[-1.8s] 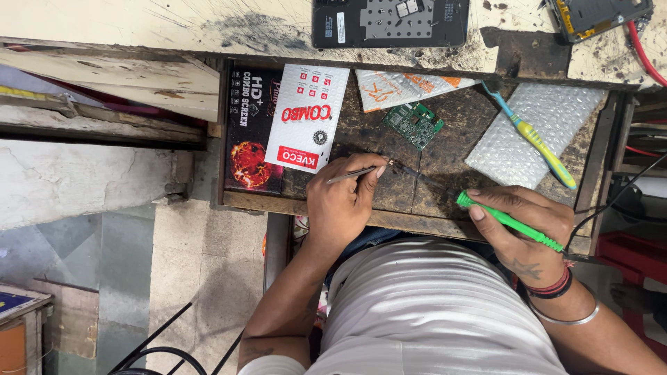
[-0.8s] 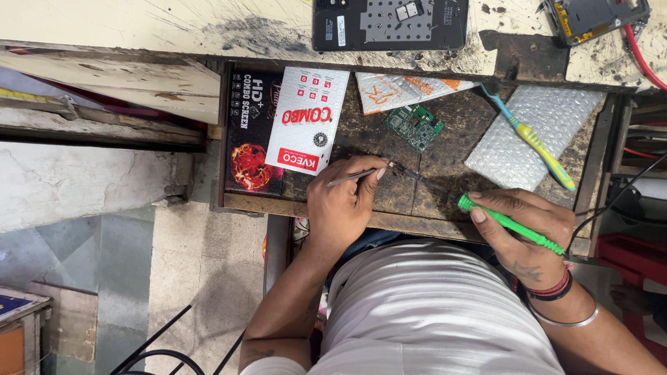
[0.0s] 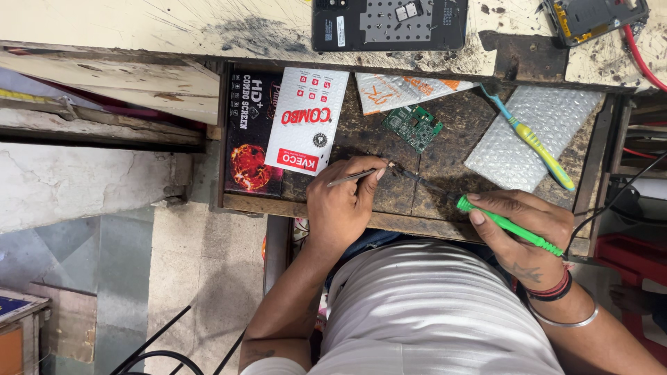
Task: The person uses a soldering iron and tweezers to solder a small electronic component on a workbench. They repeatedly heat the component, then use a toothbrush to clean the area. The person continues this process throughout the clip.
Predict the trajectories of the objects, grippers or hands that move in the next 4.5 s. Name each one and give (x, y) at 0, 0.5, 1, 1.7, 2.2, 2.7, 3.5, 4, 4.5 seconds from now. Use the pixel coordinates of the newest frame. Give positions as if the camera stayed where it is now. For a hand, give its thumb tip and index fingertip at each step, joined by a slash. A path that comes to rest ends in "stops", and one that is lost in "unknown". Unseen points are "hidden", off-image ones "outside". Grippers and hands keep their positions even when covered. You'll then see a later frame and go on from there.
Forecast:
green soldering iron: (485, 214) (486, 213) (486, 213) (486, 213) (485, 214) (484, 213) (482, 214) (484, 208) (472, 188)
metal tweezers: (355, 176) (356, 175) (355, 177) (356, 177) (356, 176) (355, 178) (354, 179) (355, 175) (355, 157)
left hand: (384, 169)/(380, 164) (384, 169)/(381, 164) (384, 170)/(380, 165) (384, 170)/(380, 165) (383, 170)/(380, 165) (383, 171)/(379, 166) (383, 171)/(379, 166) (382, 168)/(381, 163) (380, 155)/(377, 153)
right hand: (474, 209)/(476, 193) (475, 207)/(477, 192) (475, 207)/(477, 192) (476, 207)/(478, 191) (474, 209)/(477, 192) (474, 208)/(475, 193) (472, 209)/(473, 194) (474, 204)/(476, 190) (464, 188)/(466, 172)

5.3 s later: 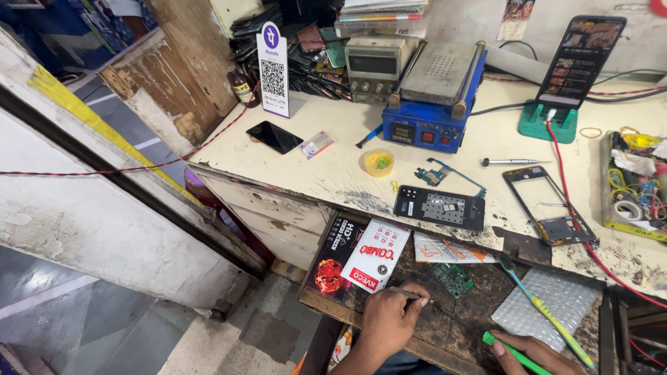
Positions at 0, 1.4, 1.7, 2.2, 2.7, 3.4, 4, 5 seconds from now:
green soldering iron: (507, 349) (503, 355) (506, 361) outside outside outside outside outside
metal tweezers: (406, 294) (400, 297) (401, 299) (403, 311) (404, 313) (406, 314) stops
tiny electronic component: (431, 301) hidden hidden hidden (449, 317) (449, 317) (449, 317) (442, 317)
left hand: (426, 300)/(424, 298) (422, 304)/(420, 299) (424, 303)/(422, 297) (428, 313)/(424, 308) (429, 313)/(425, 310) (431, 315)/(427, 312) (434, 321)/(429, 315) (435, 322)/(432, 315)
right hand: (496, 342)/(498, 335) (494, 354)/(495, 342) (496, 359)/(496, 346) (511, 371)/(511, 359) (526, 373)/(528, 366) (525, 370)/(528, 365) (525, 373)/(526, 367) (516, 373)/(517, 368)

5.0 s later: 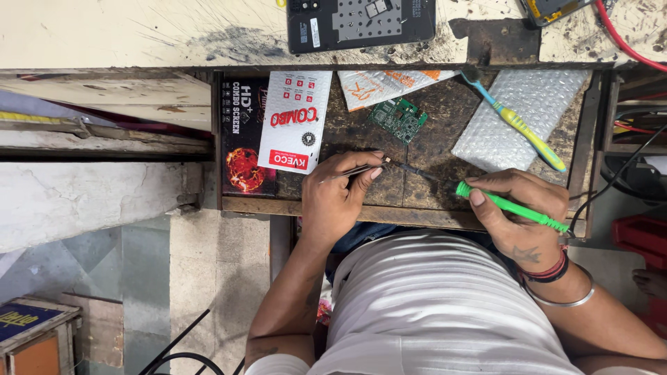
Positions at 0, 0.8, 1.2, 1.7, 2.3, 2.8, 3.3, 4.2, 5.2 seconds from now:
green soldering iron: (486, 198) (483, 197) (486, 196) (481, 196) (483, 192) (434, 136) (482, 147) (477, 172) (492, 192)
metal tweezers: (349, 174) (348, 174) (349, 173) (347, 173) (350, 167) (367, 132) (359, 138) (350, 148) (352, 167)
tiny electronic component: (388, 159) (386, 161) (387, 159) (386, 160) (387, 159) hidden hidden (386, 146) (388, 157)
left hand: (381, 167)/(376, 159) (379, 168)/(375, 162) (381, 166)/(376, 160) (379, 167)/(376, 163) (382, 164)/(379, 158) (387, 145)/(387, 131) (382, 145)/(378, 139) (378, 149)/(374, 143) (380, 164)/(377, 158)
right hand: (473, 190)/(474, 182) (472, 189)/(472, 180) (473, 188)/(473, 180) (469, 191)/(468, 181) (476, 187)/(475, 177) (440, 119)/(443, 116) (473, 138)/(475, 134) (466, 167)/(466, 160) (478, 184)/(480, 175)

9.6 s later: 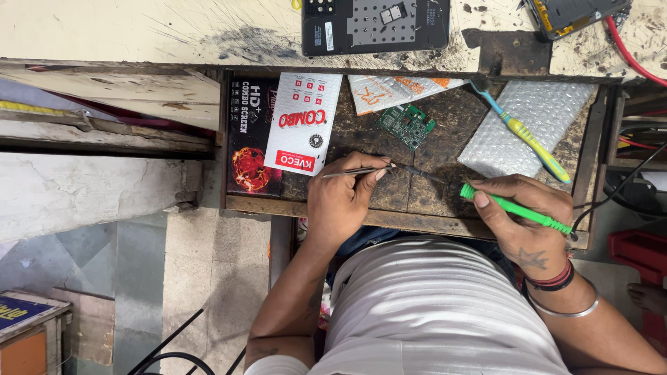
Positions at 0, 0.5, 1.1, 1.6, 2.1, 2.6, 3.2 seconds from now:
green soldering iron: (489, 199) (491, 200) (494, 199) (508, 200) (497, 171) (597, 190) hidden
metal tweezers: (355, 171) (356, 171) (356, 171) (354, 169) (358, 166) (357, 161) (350, 155)
left hand: (385, 168)/(381, 165) (386, 168)/(381, 164) (386, 168)/(381, 165) (384, 166)/(381, 164) (384, 165)/(372, 178) (382, 162)/(379, 161) (377, 158)/(376, 150)
right hand: (478, 193)/(479, 185) (479, 193)/(480, 184) (481, 192)/(483, 182) (499, 195)/(503, 183) (479, 176)/(484, 164) (591, 200)/(605, 166) unknown

